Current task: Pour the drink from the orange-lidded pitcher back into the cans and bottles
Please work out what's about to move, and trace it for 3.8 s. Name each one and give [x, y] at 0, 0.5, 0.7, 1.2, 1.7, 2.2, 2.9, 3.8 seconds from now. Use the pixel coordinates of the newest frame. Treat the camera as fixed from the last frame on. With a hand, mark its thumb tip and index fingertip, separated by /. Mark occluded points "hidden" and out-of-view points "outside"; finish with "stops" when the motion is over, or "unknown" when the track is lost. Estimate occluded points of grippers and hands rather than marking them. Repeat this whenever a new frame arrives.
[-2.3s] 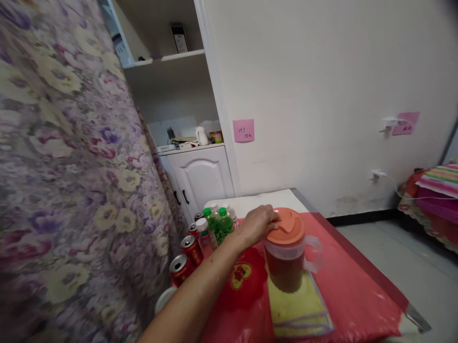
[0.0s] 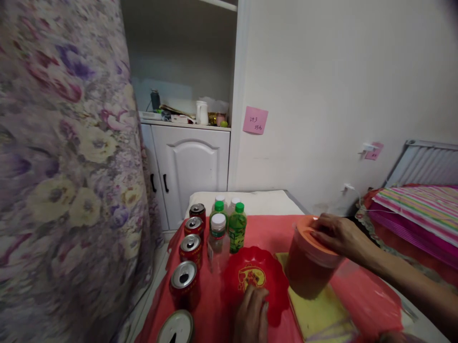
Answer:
teal can: [177, 331] [177, 331] [177, 331] [177, 331] [177, 331] [177, 331] outside outside
left hand: [260, 302]/[271, 295] [261, 302]/[269, 295] [259, 307]/[268, 294] [250, 304]/[259, 296] [247, 321]/[255, 312] outside/[241, 336] outside/[160, 319] outside/[197, 322]
right hand: [312, 230]/[314, 235] [312, 230]/[314, 235] [313, 231]/[312, 230] [338, 339]/[322, 326] outside outside/[311, 342] stops

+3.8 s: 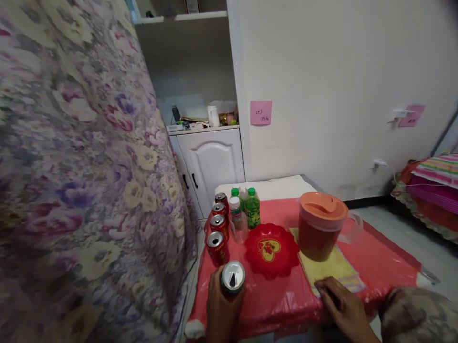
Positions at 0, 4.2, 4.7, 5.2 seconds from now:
teal can: [233, 282] hidden [267, 235] hidden

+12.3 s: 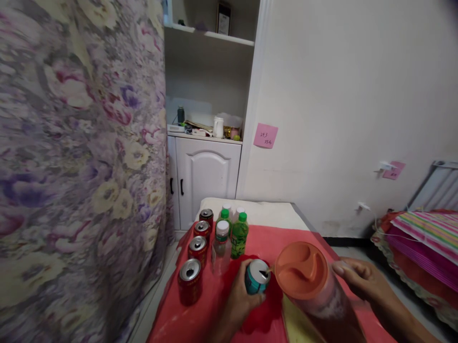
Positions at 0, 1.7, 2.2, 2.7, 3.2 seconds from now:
orange-lidded pitcher: [315, 293] [305, 296] [312, 294] [312, 278] [312, 266]
right hand: [333, 262]/[352, 282] [329, 268]/[348, 290] [342, 272]/[355, 295] unknown

